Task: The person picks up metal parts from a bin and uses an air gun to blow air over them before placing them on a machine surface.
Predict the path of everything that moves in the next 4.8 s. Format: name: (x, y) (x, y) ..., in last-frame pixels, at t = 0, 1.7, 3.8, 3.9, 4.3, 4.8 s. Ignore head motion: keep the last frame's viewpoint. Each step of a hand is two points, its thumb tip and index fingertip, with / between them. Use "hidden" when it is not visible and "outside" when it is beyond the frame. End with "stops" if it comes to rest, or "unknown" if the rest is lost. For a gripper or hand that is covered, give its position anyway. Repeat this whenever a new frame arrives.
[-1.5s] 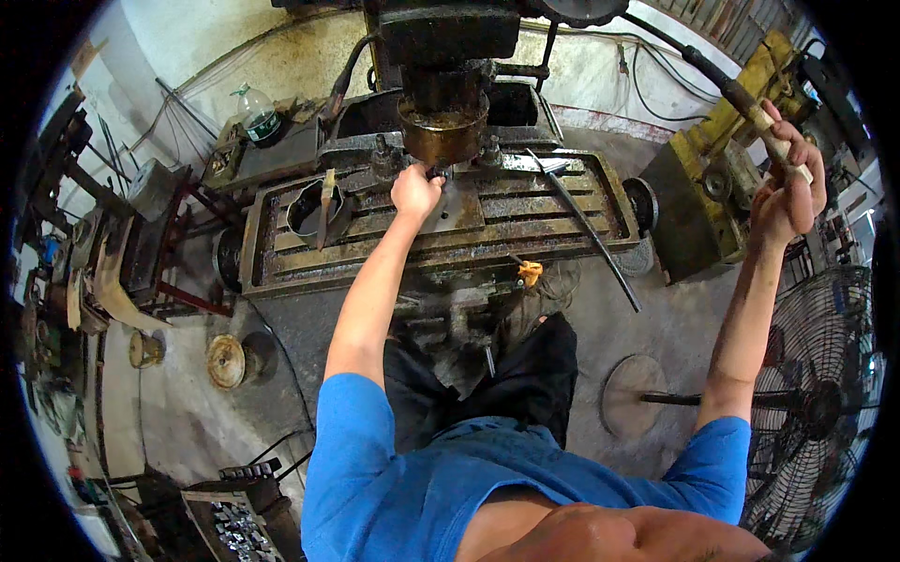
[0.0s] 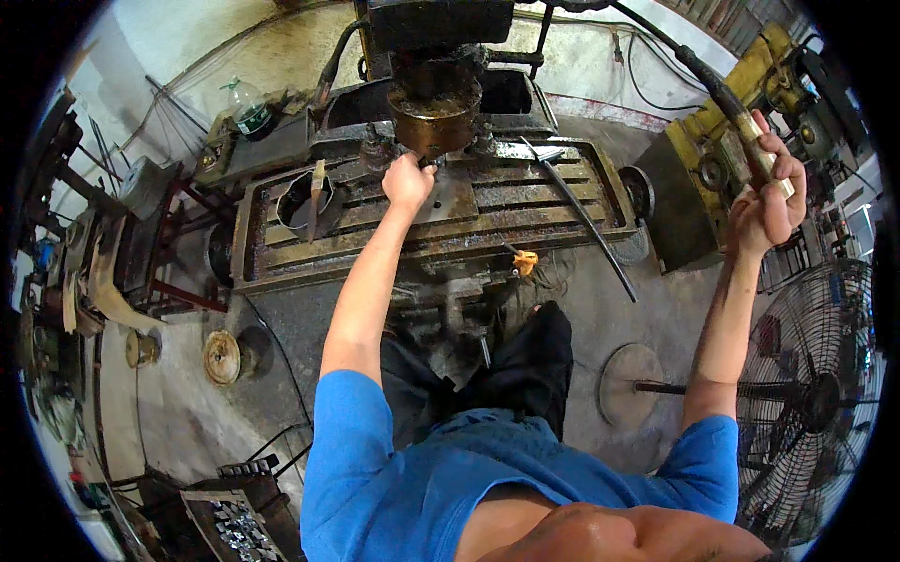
black machine feed lever with pale handle: (720, 93) (695, 89) hidden hidden hidden hidden
small square metal part: hidden (217, 511) (168, 495) (169, 474) (286, 347) (417, 362)
left hand: (433, 170)/(419, 166) (219, 506)/(216, 509) (171, 495)/(168, 497) (165, 475)/(162, 477) (278, 336)/(272, 329) (405, 343)/(411, 344)
right hand: (766, 185)/(770, 173) (742, 161)/(733, 136) unknown

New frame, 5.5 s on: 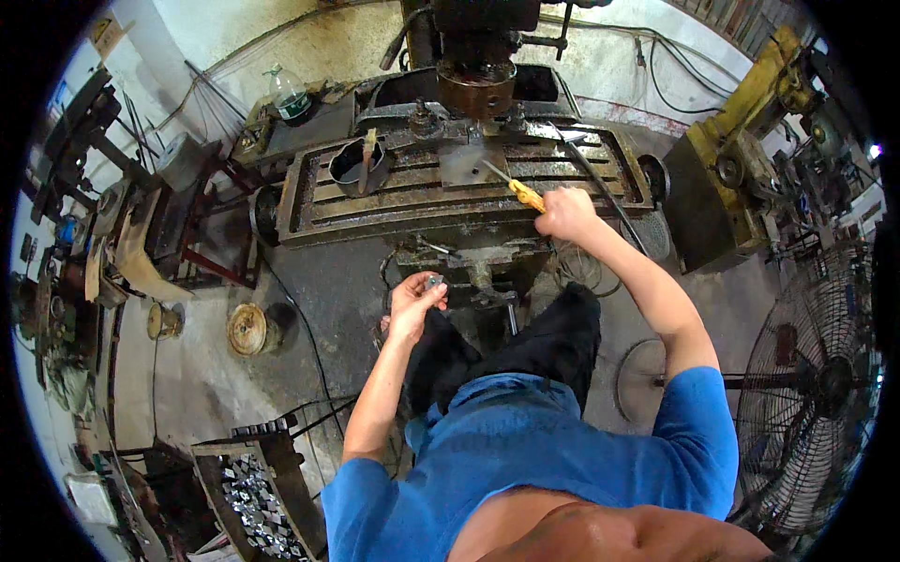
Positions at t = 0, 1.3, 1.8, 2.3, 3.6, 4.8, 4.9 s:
black machine feed lever with pale handle: (689, 3) hidden hidden outside (714, 59) (697, 76) (699, 76)
orange air gun: (526, 194) (564, 209) (552, 229) stops
small square metal part: (433, 282) (468, 158) (468, 140) (463, 138) (463, 139) hidden hidden
left hand: (442, 285)/(437, 274) (468, 165)/(466, 157) (471, 150)/(460, 139) (471, 148)/(462, 140) (473, 145)/(453, 149) (459, 147)/(449, 132) (415, 153)/(398, 135)
right hand: (549, 217)/(555, 209) (564, 225)/(550, 214) (578, 248)/(578, 234) unknown

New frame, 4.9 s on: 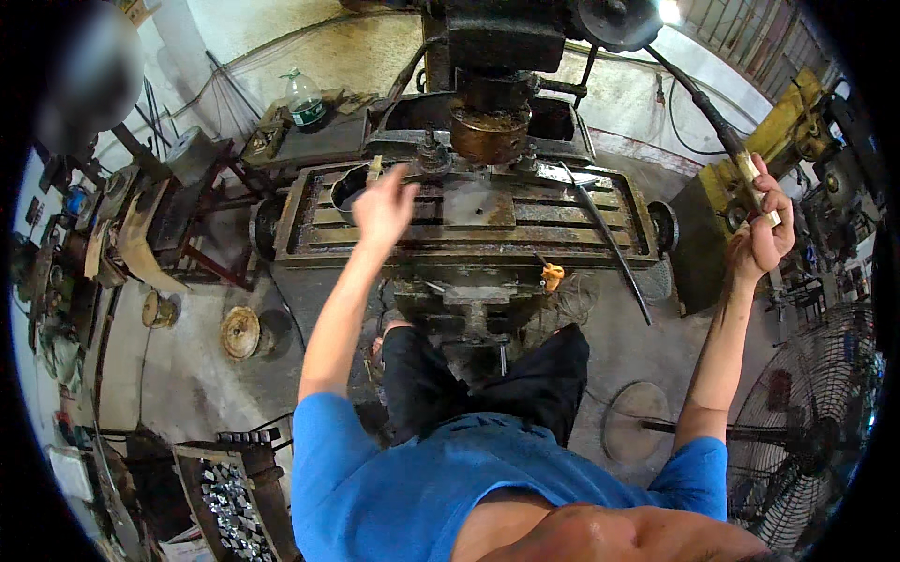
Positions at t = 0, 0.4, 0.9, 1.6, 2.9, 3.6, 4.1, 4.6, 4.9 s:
black machine feed lever with pale handle: (721, 128) (722, 121) (725, 120) (724, 122) (710, 140) (697, 147) (713, 137) (725, 121) (746, 96)
small oil brush: (374, 173) (359, 184) (339, 196) (317, 223) (445, 197) (443, 201) (465, 194) (468, 190) (469, 183)
left hand: (417, 187)/(401, 165) (351, 202)/(346, 190) (328, 204)/(329, 197) (300, 235)/(300, 234) (430, 207)/(430, 208) (427, 209)/(429, 212) (449, 210)/(443, 202) (456, 205)/(449, 195) (460, 197)/(455, 186)
right hand: (760, 215)/(764, 205) (763, 209)/(767, 194) (764, 208)/(767, 192) (763, 205)/(766, 191) (737, 232)/(743, 219) (716, 238)/(720, 229) (741, 227)/(745, 218) (767, 198)/(767, 196) (807, 151)/(797, 141)

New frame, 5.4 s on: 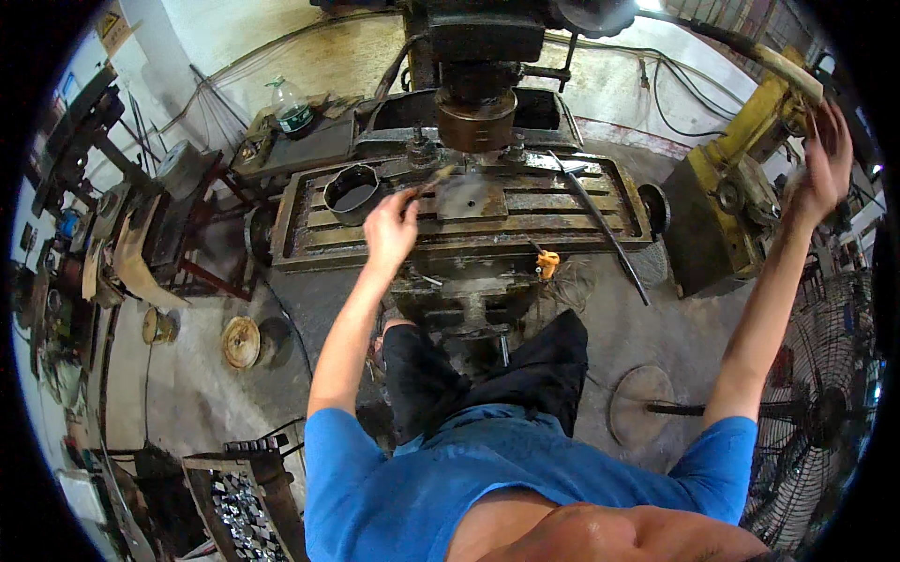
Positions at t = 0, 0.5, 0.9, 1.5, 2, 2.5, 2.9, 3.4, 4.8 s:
black machine feed lever with pale handle: (735, 41) (735, 22) (735, 22) (735, 22) hidden hidden hidden hidden hidden
orange air gun: (548, 263) (548, 263) (547, 271) (509, 215) (533, 213) (514, 243) (498, 254) (448, 314) (538, 218)
small oil brush: (427, 184) (358, 185) stops
small square metal part: hidden hidden hidden hidden hidden hidden (210, 473) (183, 382) (453, 196)
left hand: (415, 202)/(412, 192) (362, 208)/(352, 194) (349, 214)/(331, 203) (228, 305)/(227, 300) (223, 483)/(213, 477) (223, 470)/(211, 469) (227, 466)/(215, 471) (193, 384)/(181, 384) (467, 208)/(443, 199)
right hand: (821, 129)/(823, 100) (573, 289)/(572, 274) (537, 296)/(539, 291) (533, 239)/(543, 230) (563, 226)/(570, 220) (547, 264)/(550, 255) (532, 274)/(533, 263) (491, 329)/(471, 298) (558, 247)/(563, 252)

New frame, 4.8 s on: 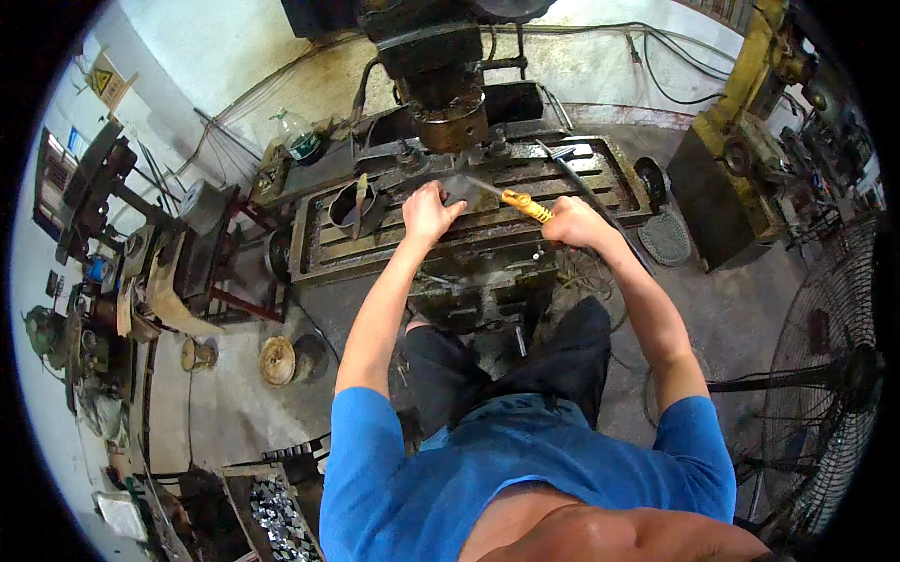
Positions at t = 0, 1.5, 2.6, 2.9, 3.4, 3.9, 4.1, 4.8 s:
black machine feed lever with pale handle: hidden outside (662, 65) (686, 90) (662, 73) (676, 73) (674, 79) (671, 63)
orange air gun: (525, 205) (549, 247) stops
small square metal part: (447, 197) (458, 167) (447, 168) hidden hidden hidden hidden hidden
small square metal part: hidden hidden hidden hidden (243, 496) (230, 453) (225, 432) (214, 340)
left hand: (462, 205)/(438, 200) (465, 176)/(452, 172) (455, 171)/(441, 163) (385, 273)/(372, 253) (247, 493)/(239, 489) (260, 475)/(257, 482) (258, 475)/(255, 483) (216, 345)/(216, 333)

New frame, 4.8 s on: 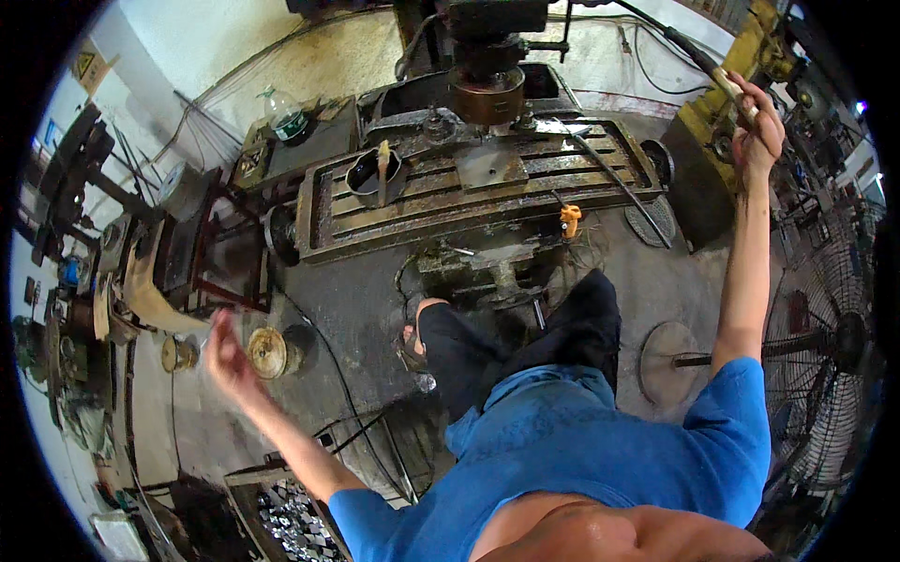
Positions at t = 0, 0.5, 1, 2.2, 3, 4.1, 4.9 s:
black machine feed lever with pale handle: (702, 59) (718, 21) outside outside hidden hidden outside
orange air gun: (570, 219) (570, 219) (570, 219) (421, 312) (541, 169) (565, 223) (567, 222)
small square metal part: (211, 334) (343, 224) (335, 271) (347, 305) (398, 235) (483, 151) (472, 141)
left hand: (213, 340)/(212, 327) (353, 214)/(347, 218) (321, 264)/(329, 264) (337, 292)/(340, 301) (397, 240)/(398, 235) (483, 156)/(482, 146) (477, 148)/(466, 140)
right hand: (754, 103)/(740, 79) (775, 41)/(762, 21) (594, 238)/(586, 228) (464, 317)/(465, 301) (562, 188)/(567, 184) (586, 238)/(583, 229) unknown

